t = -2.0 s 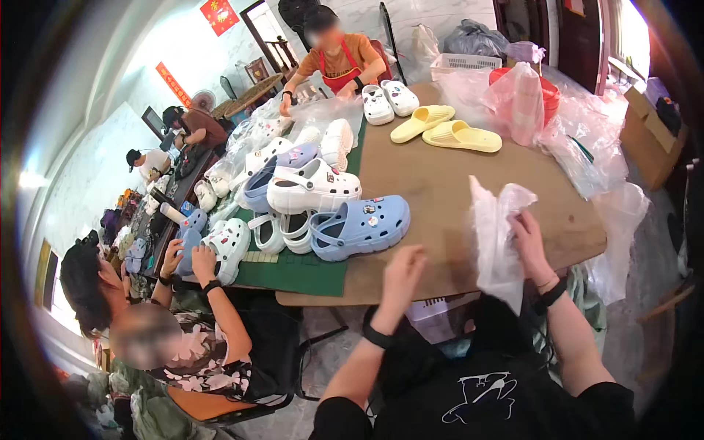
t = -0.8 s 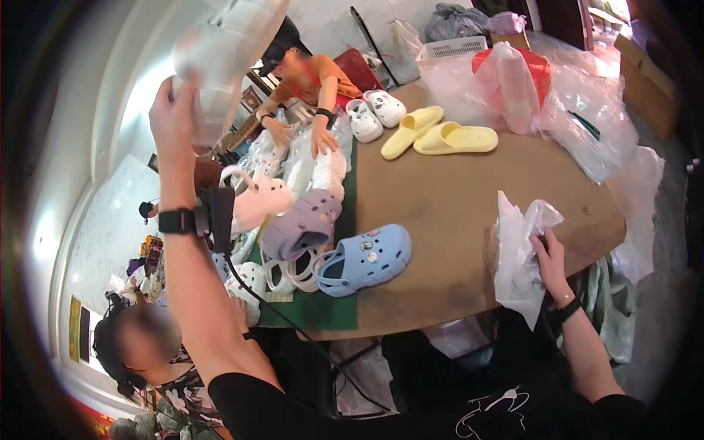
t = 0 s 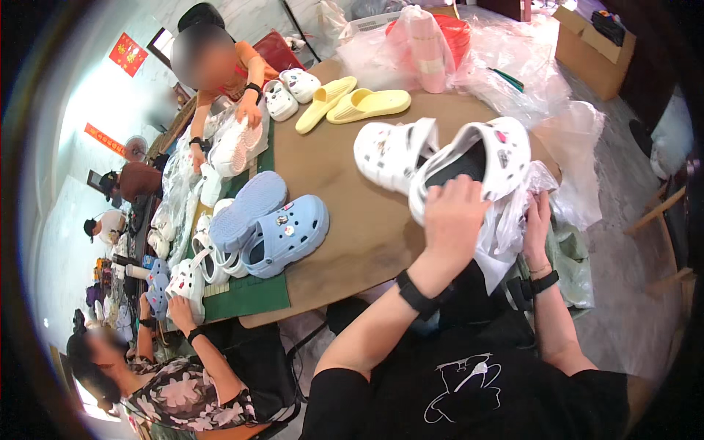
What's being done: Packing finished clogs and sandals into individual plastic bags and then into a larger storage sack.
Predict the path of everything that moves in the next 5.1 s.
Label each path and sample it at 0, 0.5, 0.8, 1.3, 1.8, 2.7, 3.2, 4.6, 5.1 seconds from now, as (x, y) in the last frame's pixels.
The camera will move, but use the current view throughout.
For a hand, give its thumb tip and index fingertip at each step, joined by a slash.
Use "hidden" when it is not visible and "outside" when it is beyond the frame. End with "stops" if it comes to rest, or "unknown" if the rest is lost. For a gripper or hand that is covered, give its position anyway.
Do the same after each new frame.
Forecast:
white clog with round pink charm: (476, 165) (495, 144) (485, 152) (485, 152) (485, 152) (485, 152) (485, 152) (485, 152) (476, 159)
white clog with flamingo charm: (393, 155) (393, 155) (427, 163) (438, 154) (430, 161) (420, 158) stops
frosted plastic bag with printed label: (508, 225) (519, 224) (528, 232) (509, 219) (529, 233) (497, 223) (393, 238) (361, 220) (333, 212)
left hand: (487, 207)/(477, 195) (511, 193)/(498, 166) (452, 195)/(432, 167) (442, 236)/(462, 223) (424, 200)/(387, 159) (405, 236)/(413, 222) (321, 274)/(320, 257) (292, 223)/(290, 213) (274, 215)/(282, 202)
right hand: (531, 194)/(533, 183) (535, 197)/(540, 187) (548, 202)/(557, 185) (514, 175)/(506, 148) (557, 191)/(557, 162) (543, 153)/(537, 138) (512, 178)/(475, 179) (431, 157)/(419, 155) (489, 154)/(487, 144)

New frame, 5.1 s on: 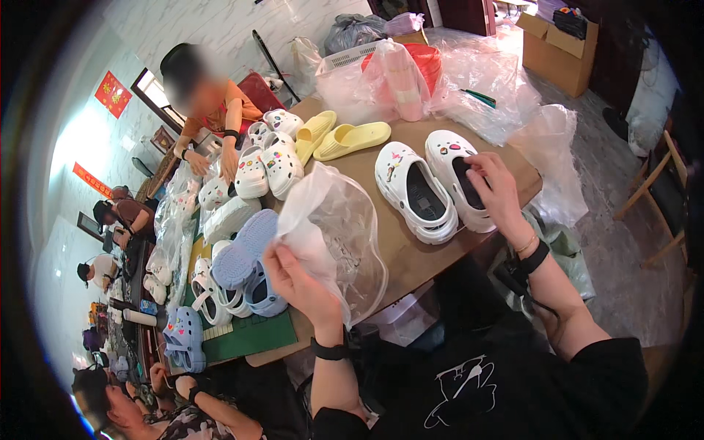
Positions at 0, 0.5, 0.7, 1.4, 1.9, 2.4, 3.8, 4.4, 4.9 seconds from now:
white clog with round pink charm: (460, 176) (459, 168) (453, 165) (507, 151) (540, 159) (466, 254) (468, 231) (470, 250) (478, 226)
white clog with flamingo charm: (415, 191) (419, 189) (414, 190) (477, 187) (530, 198) (479, 322) (446, 283) (444, 306) (447, 271)
frosted plastic bag with printed label: (333, 242) (332, 209) (335, 240) (373, 230) (378, 230) (379, 208) (368, 215) (361, 214) (392, 189)
left hand: (277, 249)/(283, 237) (322, 272)/(323, 261) (347, 289)/(349, 278) (415, 266)/(426, 259) (398, 309)/(398, 291) (383, 260)/(384, 254) (417, 296)/(426, 271) (445, 199)/(441, 197) (423, 257)/(422, 243)
right hand: (471, 170)/(468, 161) (438, 198)/(446, 173) (435, 192)/(443, 169) (500, 175)/(502, 157) (559, 198)/(557, 176) (513, 291)/(494, 273) (471, 274)/(477, 259) (456, 297)/(450, 286) (464, 266)/(468, 249)

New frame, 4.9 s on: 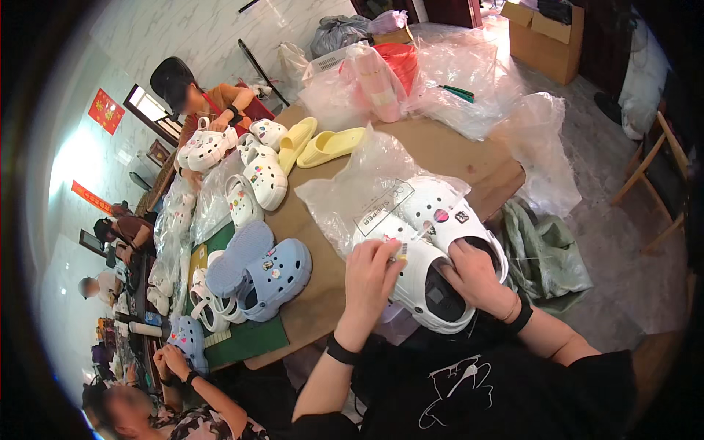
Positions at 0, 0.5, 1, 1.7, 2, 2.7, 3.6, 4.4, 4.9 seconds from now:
white clog with round pink charm: (453, 228) (447, 228) (428, 189) hidden hidden (485, 234) hidden (400, 195) (400, 198)
white clog with flamingo charm: (418, 275) (412, 275) (422, 239) (421, 245) (424, 249) (410, 256) (392, 235) (362, 241) (359, 238)
frosted plastic bag with printed label: (365, 195) (360, 196) (345, 146) (325, 201) (335, 199) (406, 140) (354, 203) (349, 210) (359, 218)
left hand: (399, 261)/(396, 247) (391, 257)/(389, 251) (368, 262)/(345, 239) (402, 259)/(380, 238) (400, 246)/(395, 229) (366, 257)/(364, 249) (387, 306)/(378, 305) (383, 290)/(377, 289) (397, 291)/(400, 289)
right hand: (443, 267)/(447, 250) (438, 267)/(439, 249) (448, 238)/(437, 220) (450, 243)/(425, 240) (438, 247)/(421, 237) (462, 238)/(436, 231) (424, 234)/(413, 219) (391, 246)/(392, 213) (411, 255)/(400, 224)

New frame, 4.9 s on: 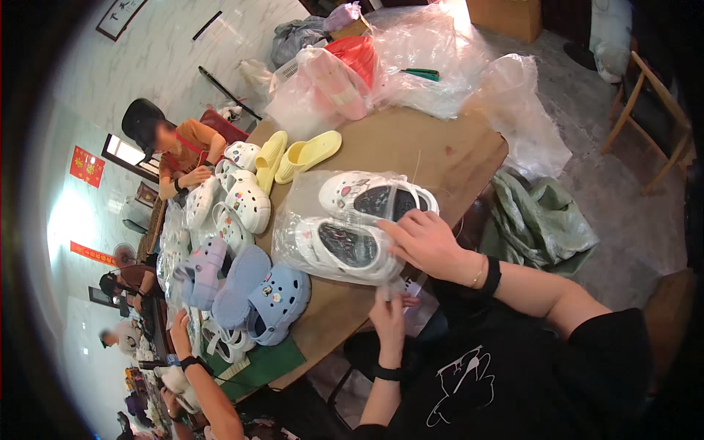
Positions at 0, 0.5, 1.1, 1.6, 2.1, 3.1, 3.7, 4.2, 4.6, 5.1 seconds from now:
white clog with round pink charm: (377, 199) (384, 201) (378, 233) (374, 247) (370, 217) (343, 226) (349, 233) (366, 226) stops
white clog with flamingo charm: (344, 249) (357, 245) (339, 266) (332, 275) (334, 261) (306, 265) (315, 272) (333, 265) stops
frosted plastic bag with printed label: (341, 228) (349, 225) (343, 244) (341, 253) (348, 242) (334, 254) (344, 261) (358, 256) stops
left hand: (396, 292)/(399, 288) (414, 287)/(407, 275) (383, 324)/(378, 312) (427, 306)/(415, 293) (410, 270)/(418, 267) (300, 327)/(302, 320) (405, 316)/(412, 304) (457, 250)/(465, 254) (405, 296)/(416, 300) (366, 323)/(376, 316)
right hand: (401, 255)/(383, 227) (442, 227)/(437, 173) (406, 218)/(398, 206) (406, 230)/(403, 227) (427, 233)/(424, 232) (427, 212)/(418, 210) (449, 237)/(452, 254) (452, 244)/(459, 246) (460, 233)/(468, 239) (436, 229)/(429, 227)

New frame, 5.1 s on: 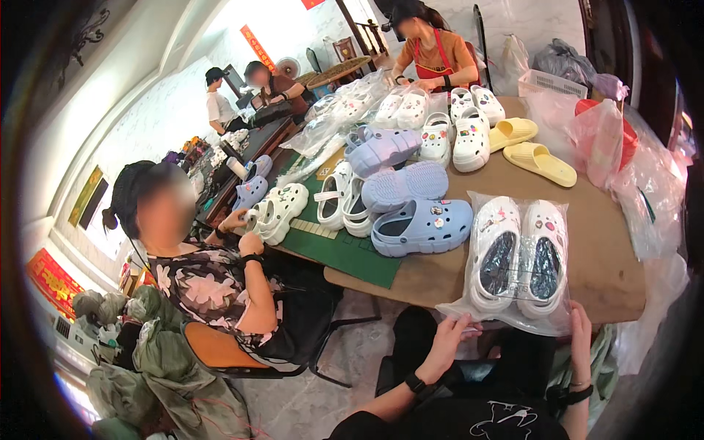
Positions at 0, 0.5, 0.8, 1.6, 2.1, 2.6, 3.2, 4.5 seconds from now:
white clog with round pink charm: (542, 258) (544, 257) (547, 274) (547, 279) (592, 287) hidden (582, 439) hidden
white clog with flamingo charm: (494, 255) (497, 253) (498, 271) (499, 277) (539, 276) hidden outside hidden
frosted plastic bag with printed label: (515, 266) (516, 266) (518, 281) (520, 285) (556, 283) hidden (557, 439) (533, 425)
green woven sack: (600, 368) (600, 368) (600, 368) (600, 368) (600, 368) (600, 368) (600, 368) (608, 383)
left hand: (466, 316)/(475, 319) (455, 312)/(462, 306) (441, 317)/(444, 307) (484, 304)/(472, 279) (516, 335)/(504, 284) (563, 368)/(568, 361) (576, 351)/(573, 354) (569, 384)/(568, 390)
right hand: (574, 312)/(568, 305) (565, 322)/(560, 327) (579, 328)/(572, 326) (561, 329)/(560, 311) (583, 349)/(580, 331) unknown

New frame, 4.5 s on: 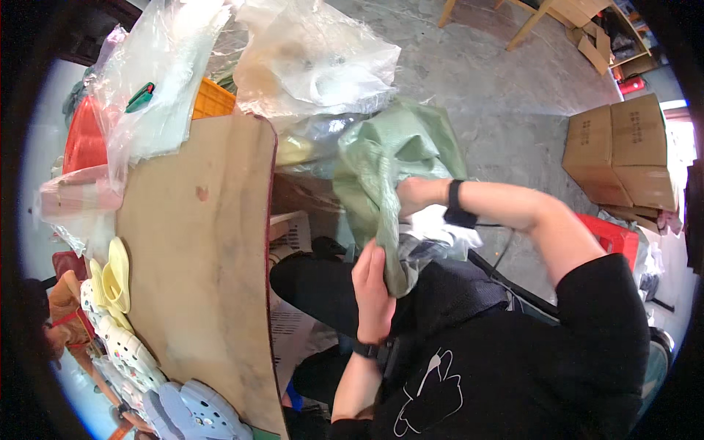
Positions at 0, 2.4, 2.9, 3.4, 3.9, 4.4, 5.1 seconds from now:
green woven sack: (396, 176) (390, 199) stops
green thread snips: hidden (137, 96) (137, 96) (137, 96) (137, 96) (137, 96) (126, 39)
left hand: (377, 249)/(389, 237) (344, 286)/(337, 270) (318, 365)/(311, 351) (293, 379)/(285, 365) (174, 327)/(171, 314) (126, 230)/(117, 223) (104, 177)/(101, 162)

